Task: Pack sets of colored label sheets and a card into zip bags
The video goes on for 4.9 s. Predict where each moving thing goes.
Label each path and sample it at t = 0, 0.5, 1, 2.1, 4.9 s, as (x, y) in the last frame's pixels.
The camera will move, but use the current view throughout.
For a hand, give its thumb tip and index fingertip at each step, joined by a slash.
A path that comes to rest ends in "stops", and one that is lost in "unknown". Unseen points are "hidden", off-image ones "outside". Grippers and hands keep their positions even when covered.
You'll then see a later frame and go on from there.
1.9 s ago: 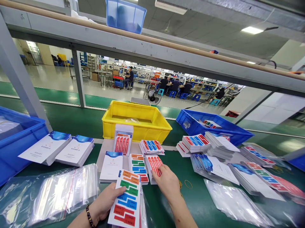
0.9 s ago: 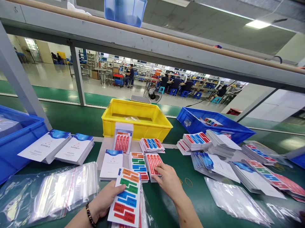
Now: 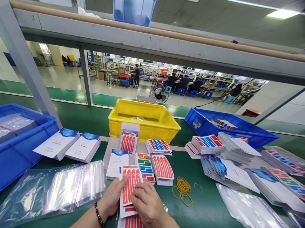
multicolored label sheet with card behind it: (130, 192) (134, 200) (150, 172) hidden hidden
red label sheet: (131, 186) (134, 198) (147, 172) (132, 219) hidden
clear zip bag: (152, 215) (152, 215) (137, 213) (133, 213) hidden
stack of filled zip bags: (133, 222) (133, 222) (133, 222) (133, 222) outside
left hand: (129, 175)/(135, 179) (137, 186)/(141, 189) (137, 200)/(139, 208) (134, 187)/(133, 192) outside
right hand: (136, 200)/(129, 199) (146, 182)/(143, 173) (160, 170)/(160, 167) (141, 194)/(140, 199) outside

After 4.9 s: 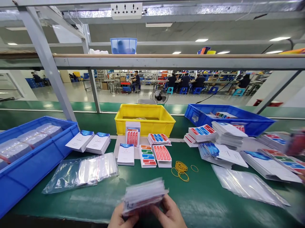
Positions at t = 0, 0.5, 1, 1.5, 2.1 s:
stack of filled zip bags: (144, 196) (140, 192) (140, 187) (141, 183) (134, 133)
left hand: (137, 213)/(140, 204) (134, 197)/(122, 175) (130, 193)/(122, 173) (129, 188)/(134, 179) (131, 135)/(130, 131)
right hand: (152, 205)/(147, 193) (148, 195)/(155, 171) (148, 195)/(152, 172) (146, 188)/(140, 186) (137, 138)/(137, 136)

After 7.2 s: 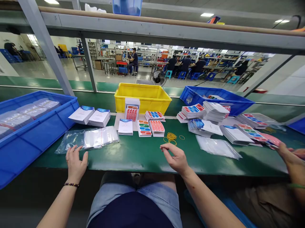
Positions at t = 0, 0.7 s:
right hand: (164, 149)/(160, 149) (164, 183)/(162, 186)

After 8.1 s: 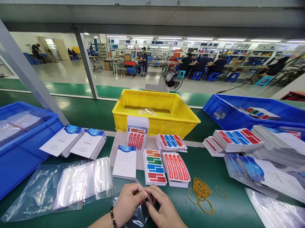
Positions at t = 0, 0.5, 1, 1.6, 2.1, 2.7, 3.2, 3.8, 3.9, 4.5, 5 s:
clear zip bag: (136, 208) (136, 205) (143, 208) (156, 214) (168, 219) stops
white and blue card: (125, 161) (125, 161) (125, 161) (123, 161) (140, 183) (156, 206) (151, 202) (143, 199) stops
multicolored label sheet: (154, 167) (154, 167) (154, 167) (154, 167) (154, 167) (153, 168) (160, 159) (148, 203) (148, 202) (147, 203) (148, 205)
left hand: (147, 192)/(143, 200) (144, 200)/(140, 207) (144, 200)/(148, 199) (147, 225)/outside (133, 179)/(149, 187) (147, 213)/(157, 220) (146, 199)/(155, 203) (148, 188)/(150, 195) (148, 188)/(149, 195) (146, 188)/(149, 193) (150, 191)/(151, 196)
right hand: (147, 200)/(140, 195) (154, 191)/(153, 200) (153, 198)/(149, 204) (129, 181)/(124, 171) (157, 194)/(149, 195) (152, 153)/(148, 153) (164, 141)/(162, 143) (169, 176)/(172, 173) (170, 177)/(172, 174) (176, 178)/(173, 174) (169, 170)/(172, 175)

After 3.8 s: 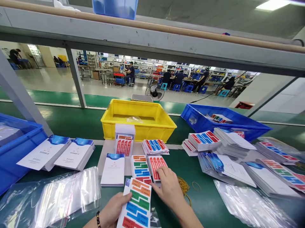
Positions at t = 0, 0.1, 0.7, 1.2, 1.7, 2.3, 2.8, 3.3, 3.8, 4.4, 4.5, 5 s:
clear zip bag: (153, 218) (153, 218) (153, 218) (153, 218) (153, 218) (153, 218) (153, 218) (153, 218) (143, 225) outside outside (135, 216)
multicolored label sheet: (136, 205) (137, 205) (135, 206) (136, 206) (133, 204) (132, 176) hidden hidden hidden hidden hidden hidden
red label sheet: (158, 166) (158, 166) (159, 167) (158, 166) (157, 167) (130, 194) (137, 205) (143, 186) (144, 176) (144, 183) (145, 184) (134, 211)
left hand: (136, 190)/(138, 198) (135, 190)/(137, 198) (134, 190)/(138, 196) (137, 192)/(139, 198) (132, 184)/(135, 190) (128, 184)/(133, 193) (137, 199)/(141, 204) (138, 205)/(139, 206) (138, 212)/(143, 217) (135, 207)/(138, 212) (135, 207)/(138, 211) (134, 195)/(135, 200)
right hand: (154, 177)/(157, 174) (155, 178)/(157, 175) (161, 178)/(158, 175) (154, 172)/(157, 176) (158, 177)/(153, 174) (127, 214)/(125, 214) (146, 185)/(149, 189) (154, 177)/(154, 176) (157, 172)/(157, 169) (154, 175)/(154, 174) (154, 175)/(154, 174) (141, 192)/(136, 189)

